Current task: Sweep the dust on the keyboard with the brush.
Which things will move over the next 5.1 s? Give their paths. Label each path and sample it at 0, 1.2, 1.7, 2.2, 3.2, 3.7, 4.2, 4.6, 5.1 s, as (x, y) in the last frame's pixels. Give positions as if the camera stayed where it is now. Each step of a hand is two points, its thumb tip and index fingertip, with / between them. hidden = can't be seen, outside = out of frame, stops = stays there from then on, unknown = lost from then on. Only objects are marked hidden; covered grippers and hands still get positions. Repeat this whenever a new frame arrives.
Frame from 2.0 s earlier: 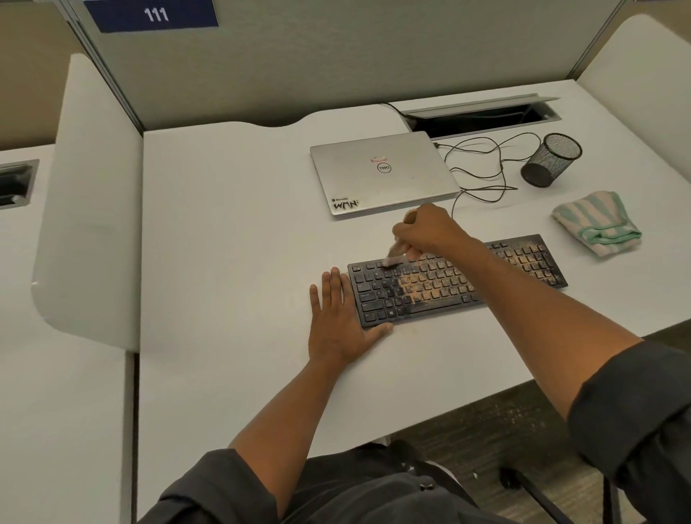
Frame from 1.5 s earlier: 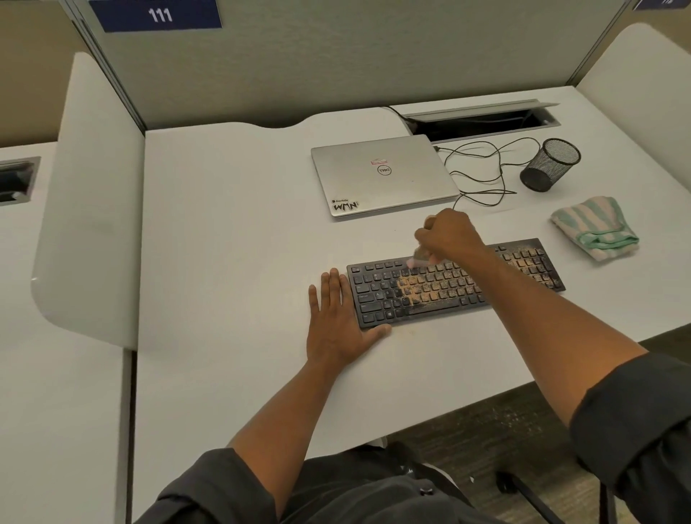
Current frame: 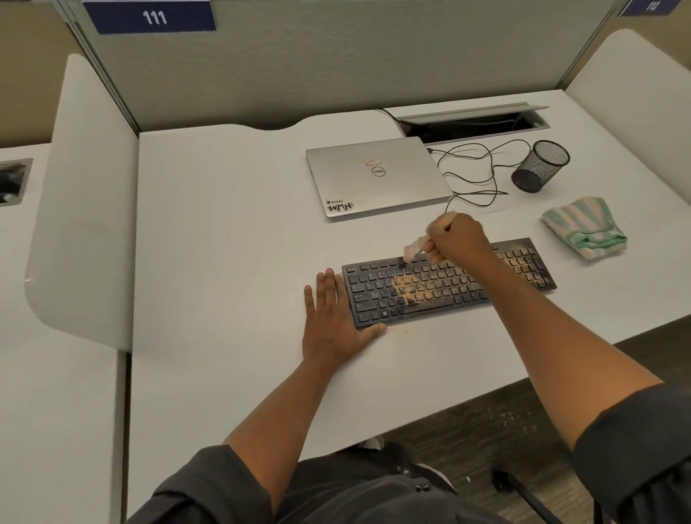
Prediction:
small wooden-handled brush with pink bristles: (425, 241) (395, 263) (402, 274) (405, 274) (401, 282) (423, 278) (433, 278) (425, 263) (417, 256)
right hand: (434, 231)/(429, 239) (400, 249)/(397, 263) (407, 263)/(404, 278) (404, 258)/(398, 271) (401, 287)/(391, 273) (419, 277)/(418, 283) (439, 278)/(431, 275) (430, 257)/(423, 259) (417, 243)/(414, 248)

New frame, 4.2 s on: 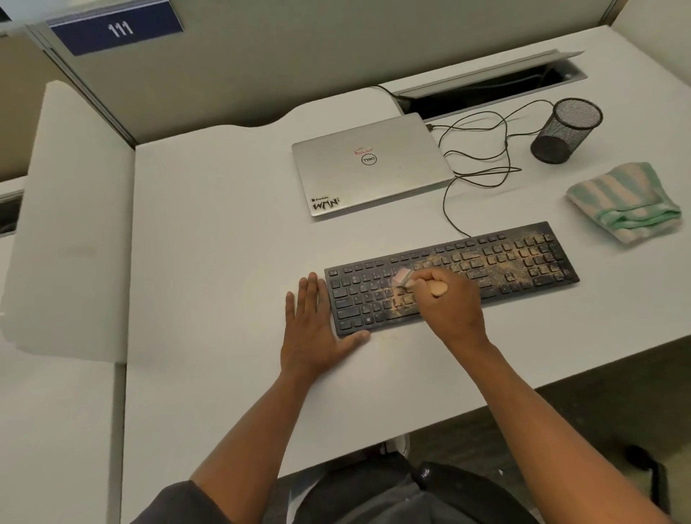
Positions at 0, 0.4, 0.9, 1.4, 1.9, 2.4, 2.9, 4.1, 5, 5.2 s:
small wooden-handled brush with pink bristles: (415, 282) (406, 264) (397, 257) (377, 239) (365, 256) (373, 272) (396, 305) (401, 266) (398, 288) (385, 277)
right hand: (421, 281)/(412, 279) (411, 259)/(405, 260) (396, 243)/(393, 249) (378, 230)/(380, 244) (362, 241)/(367, 247) (370, 257)/(372, 265) (396, 326)/(390, 310) (404, 251)/(403, 261) (393, 268)/(397, 280) (384, 269)/(387, 280)

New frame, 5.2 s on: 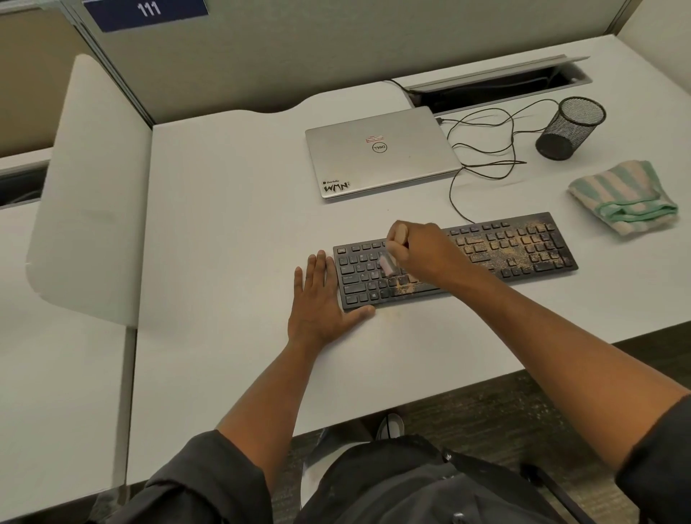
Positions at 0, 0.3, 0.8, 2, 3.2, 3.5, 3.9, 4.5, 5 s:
small wooden-handled brush with pink bristles: (393, 252) (400, 263) (400, 265) (380, 274) (381, 274) (376, 268) (385, 265) (393, 253) (391, 244)
right hand: (393, 243)/(395, 255) (396, 248)/(398, 261) (404, 260)/(395, 265) (373, 253)/(381, 263) (373, 267)/(384, 265) (373, 265)/(381, 262) (385, 256)/(388, 254) (395, 235)/(396, 243) (394, 231)/(395, 241)

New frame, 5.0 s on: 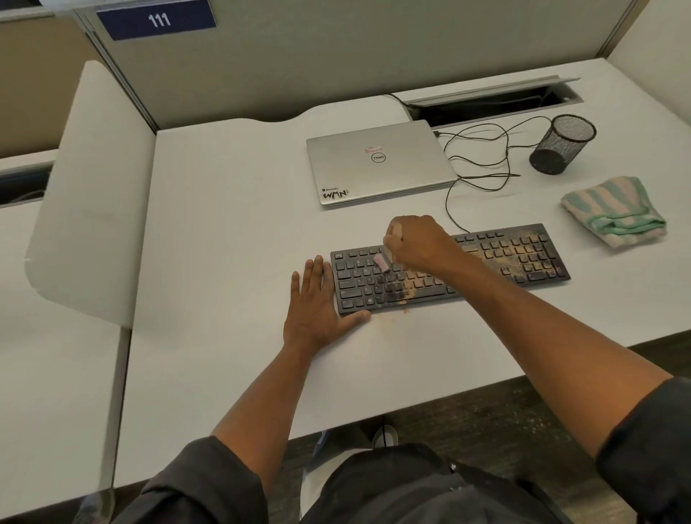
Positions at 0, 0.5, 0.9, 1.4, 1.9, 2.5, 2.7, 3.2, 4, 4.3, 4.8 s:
small wooden-handled brush with pink bristles: (388, 250) (397, 258) (398, 263) (395, 260) (397, 278) (432, 288) (414, 294) (421, 283) (402, 274) (402, 276) (388, 283)
right hand: (391, 237)/(392, 247) (398, 243)/(403, 257) (402, 256)/(398, 265) (399, 265)/(392, 270) (393, 285)/(387, 286) (436, 284)/(427, 282) (421, 288)/(412, 298) (432, 269)/(431, 293) (403, 263)/(398, 284) (408, 265)/(401, 286) (398, 268)/(392, 282)

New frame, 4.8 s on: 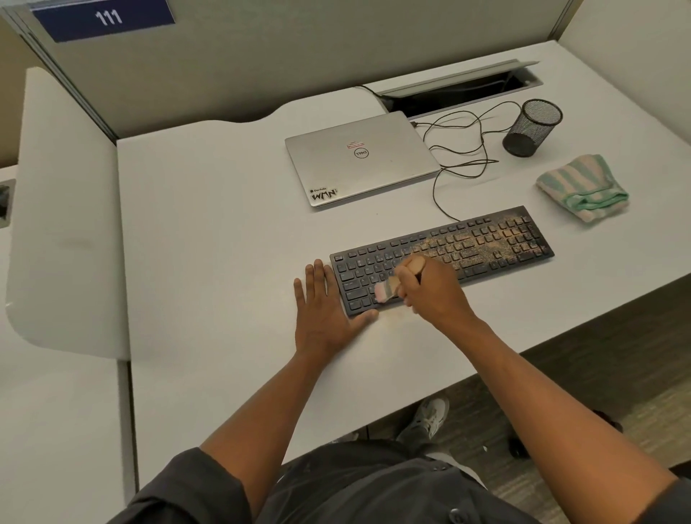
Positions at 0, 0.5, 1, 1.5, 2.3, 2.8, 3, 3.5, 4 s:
small wooden-handled brush with pink bristles: (397, 281) (406, 271) (393, 261) (407, 272) (435, 272) (423, 274) (408, 282) (397, 263) (395, 272)
right hand: (405, 266)/(401, 280) (407, 252)/(408, 263) (394, 245)/(392, 254) (409, 251)/(406, 261) (436, 259)/(433, 265) (428, 268)/(421, 269) (421, 272)/(414, 272) (400, 248)/(396, 258) (399, 254)/(398, 270)

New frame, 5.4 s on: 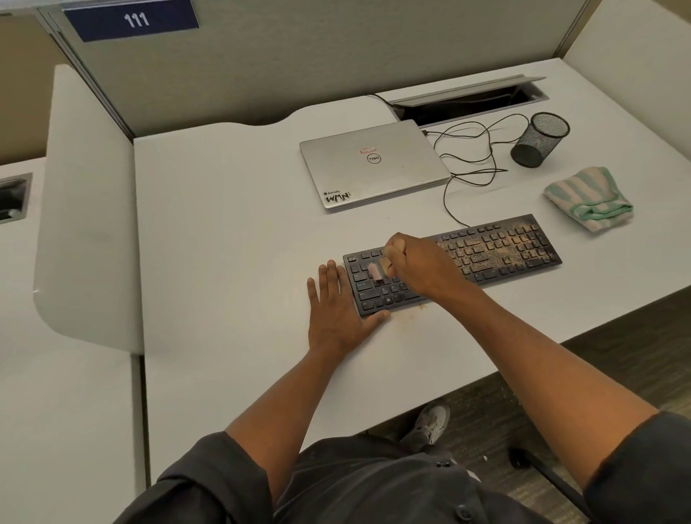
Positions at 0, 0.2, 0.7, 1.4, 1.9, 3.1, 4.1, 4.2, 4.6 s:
small wooden-handled brush with pink bristles: (387, 263) (393, 278) (388, 269) (400, 263) (429, 268) (455, 272) (471, 277) (474, 276) (479, 266)
right hand: (393, 248)/(390, 265) (395, 250)/(394, 267) (391, 248)/(390, 268) (410, 246)/(402, 258) (435, 250)/(429, 265) (461, 253)/(454, 268) (479, 259)/(470, 268) (485, 258)/(477, 268) (488, 249)/(480, 257)

